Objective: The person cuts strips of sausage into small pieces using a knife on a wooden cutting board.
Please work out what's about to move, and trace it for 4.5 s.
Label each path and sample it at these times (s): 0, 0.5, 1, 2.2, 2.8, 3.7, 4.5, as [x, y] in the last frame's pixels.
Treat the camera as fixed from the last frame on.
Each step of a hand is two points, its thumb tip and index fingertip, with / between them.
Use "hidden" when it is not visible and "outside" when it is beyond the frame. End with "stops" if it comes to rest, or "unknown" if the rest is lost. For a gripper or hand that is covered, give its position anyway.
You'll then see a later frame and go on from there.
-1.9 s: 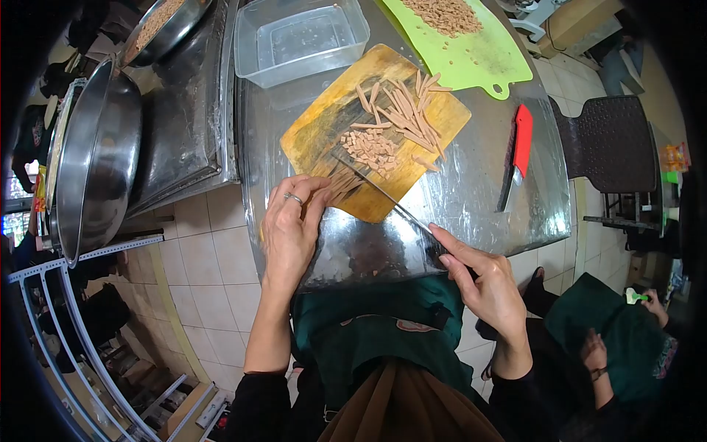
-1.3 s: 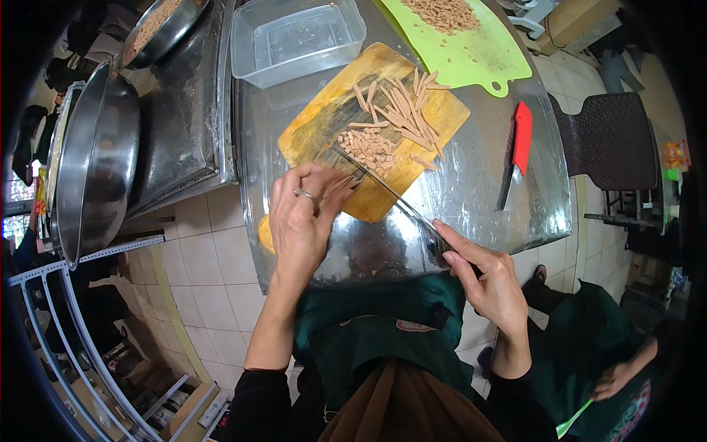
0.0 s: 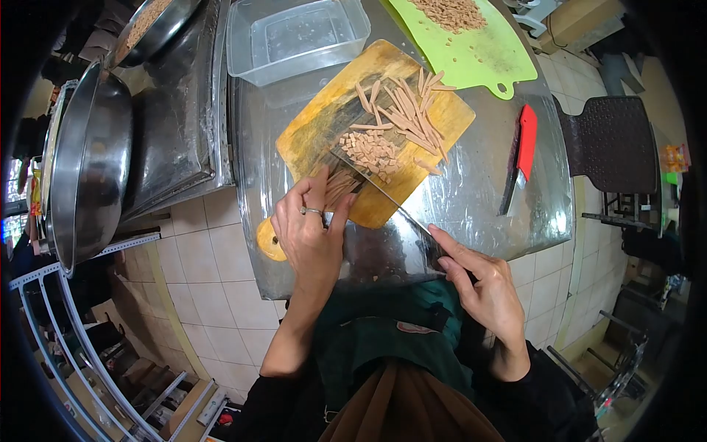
kitchen knife with black handle: [398, 206] [393, 205] [386, 216] [371, 204] [371, 207] [361, 195] [366, 207]
right hand: [444, 263]/[434, 225] [444, 259]/[432, 223] [439, 280]/[423, 238] [430, 267]/[410, 214] [431, 272]/[413, 225] [419, 254]/[399, 206] [423, 272]/[405, 222]

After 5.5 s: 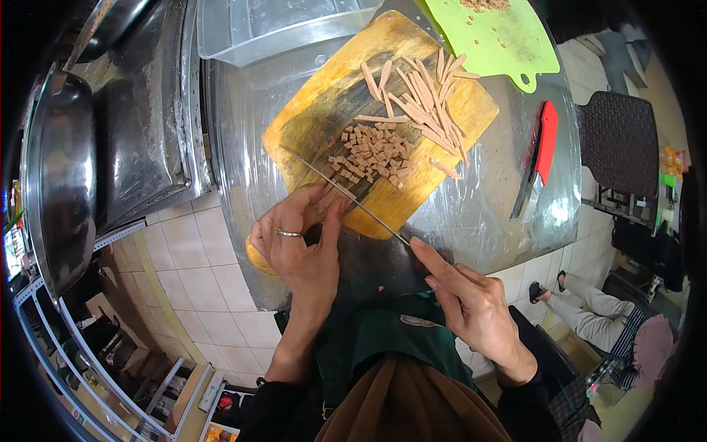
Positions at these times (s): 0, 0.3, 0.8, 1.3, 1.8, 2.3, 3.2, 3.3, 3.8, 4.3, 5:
kitchen knife with black handle: [367, 211] [367, 213] [368, 198] [362, 208] [356, 212] [353, 192] [344, 195] [350, 194] [349, 216] stops
left hand: [335, 206]/[319, 190] [336, 206]/[322, 193] [337, 205]/[323, 192] [328, 213]/[311, 193] [330, 208]/[318, 194] [333, 213]/[315, 191] [327, 213]/[314, 195] [327, 214]/[313, 195] [326, 220]/[307, 199] [326, 216]/[312, 201] [320, 225]/[301, 204]
right hand: [431, 283]/[416, 238] [432, 283]/[415, 240] [419, 262]/[403, 215] [429, 284]/[414, 239] [425, 284]/[404, 242] [423, 270]/[405, 225] [409, 263]/[391, 218] [410, 263]/[395, 217] [417, 291]/[400, 248] [404, 288]/[387, 241] [415, 288]/[398, 245]

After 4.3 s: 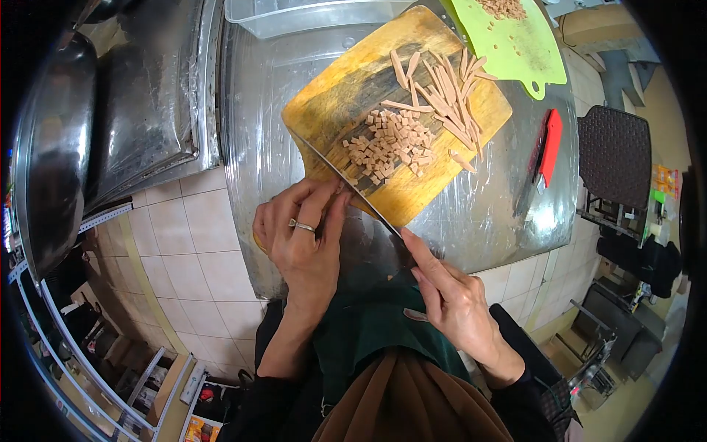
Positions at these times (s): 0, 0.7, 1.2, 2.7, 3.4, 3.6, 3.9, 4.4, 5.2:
kitchen knife with black handle: [362, 198] [371, 198] [376, 190] [383, 215] [408, 246] [412, 248] [436, 234] [443, 222] [437, 233]
left hand: [342, 200]/[331, 182] [335, 209]/[320, 184] [331, 207]/[324, 187] [327, 209]/[322, 186] [337, 206]/[332, 196] [336, 206]/[332, 196] [343, 203]/[339, 189] [349, 204]/[350, 186] [358, 198]/[346, 185]
right hand: [416, 277]/[407, 228] [430, 277]/[421, 231] [431, 274]/[424, 230] [432, 289]/[426, 247] [463, 315]/[455, 283] [468, 314]/[460, 282] [483, 305]/[481, 272] [481, 296]/[483, 263] [485, 304]/[484, 271]

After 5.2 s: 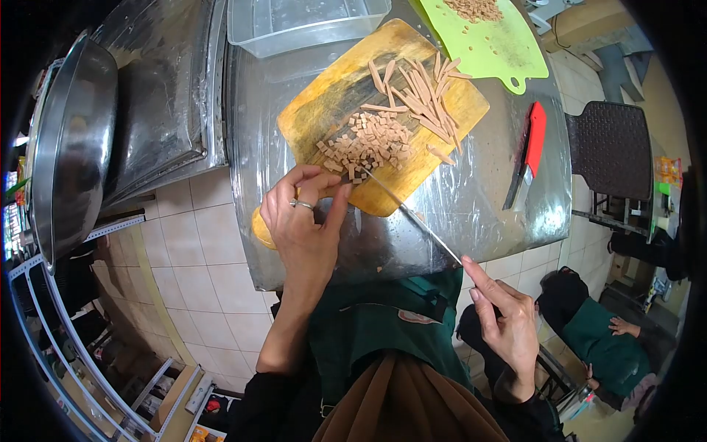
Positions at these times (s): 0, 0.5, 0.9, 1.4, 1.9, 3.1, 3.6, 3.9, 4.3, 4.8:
kitchen knife with black handle: [420, 222] [414, 238] [419, 216] [404, 226] [399, 226] [405, 208] [401, 214] [398, 215] [399, 217] [392, 199]
left hand: [344, 192]/[331, 180] [348, 189]/[337, 179] [346, 203]/[339, 192] [343, 195]/[336, 186] [344, 194]/[338, 186] [318, 195]/[308, 182] [333, 194]/[319, 181] [337, 182]/[327, 173] [333, 185]/[327, 176] [331, 188]/[327, 176]
right hand: [474, 292]/[467, 256] [472, 305]/[463, 271] [469, 279]/[462, 244] [454, 294]/[448, 258] [454, 298]/[443, 259] [466, 277]/[453, 243] [457, 282]/[448, 245] [458, 287]/[449, 249] [461, 285]/[449, 246] [459, 261]/[443, 223]

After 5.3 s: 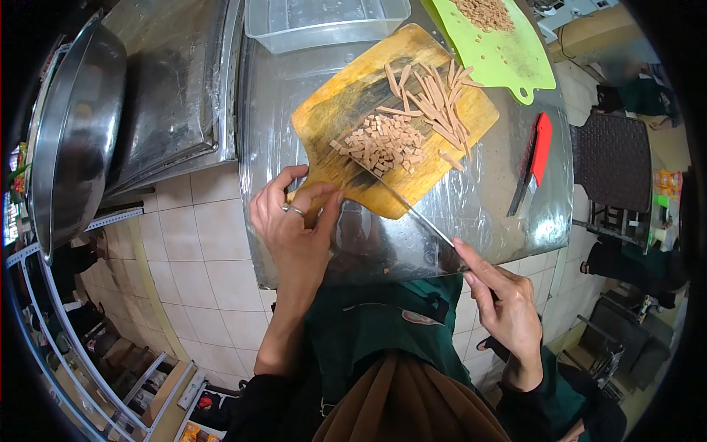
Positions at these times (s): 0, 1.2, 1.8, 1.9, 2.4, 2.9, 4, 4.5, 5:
kitchen knife with black handle: [411, 208] [415, 212] [428, 212] [430, 213] [427, 217] [433, 200] [410, 219] [425, 200] [403, 191]
left hand: [334, 199]/[327, 189] [343, 187]/[338, 175] [344, 186]/[340, 176] [341, 183]/[335, 173] [366, 159]/[353, 152] [343, 185]/[337, 177] [343, 186]/[338, 176] [343, 185]/[340, 177] [330, 186]/[322, 178]
right hand: [467, 281]/[459, 241] [479, 284]/[462, 236] [491, 281]/[472, 232] [495, 284]/[477, 236] [486, 283]/[471, 242] [482, 262]/[474, 221] [470, 286]/[458, 243] [487, 271]/[473, 221] [456, 255]/[443, 210]

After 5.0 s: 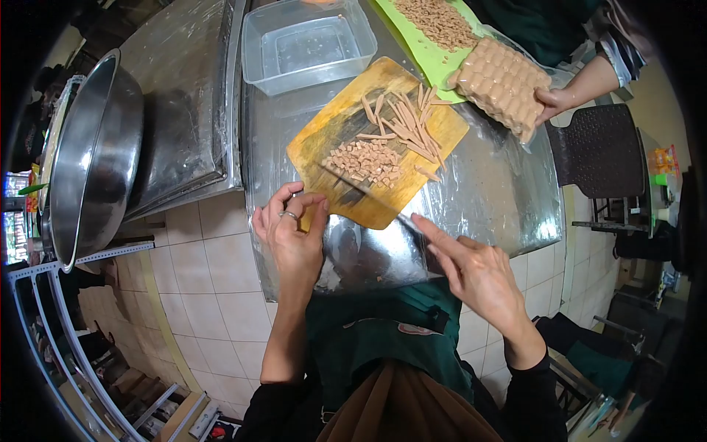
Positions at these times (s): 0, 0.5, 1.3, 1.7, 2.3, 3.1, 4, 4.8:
kitchen knife with black handle: [382, 202] [403, 195] [413, 204] [411, 202] [406, 202] [394, 204] [361, 229] [394, 195]
bundle of sausage strips: [404, 116] [404, 116] [407, 117] [407, 112] [404, 111] [403, 88] [276, 153] [344, 187]
left hand: [323, 206]/[316, 200] [329, 140]/[322, 134] [389, 120]/[411, 111] [391, 119]/[400, 107] [388, 122]/[394, 109] [402, 91]/[388, 83] [270, 167]/[266, 153] [341, 198]/[336, 184]
right hand: [437, 255]/[418, 214] [448, 246]/[443, 209] [445, 252]/[447, 214] [444, 250]/[445, 214] [441, 252]/[441, 215] [432, 255]/[431, 217] [414, 269]/[399, 236] [433, 236]/[422, 206]

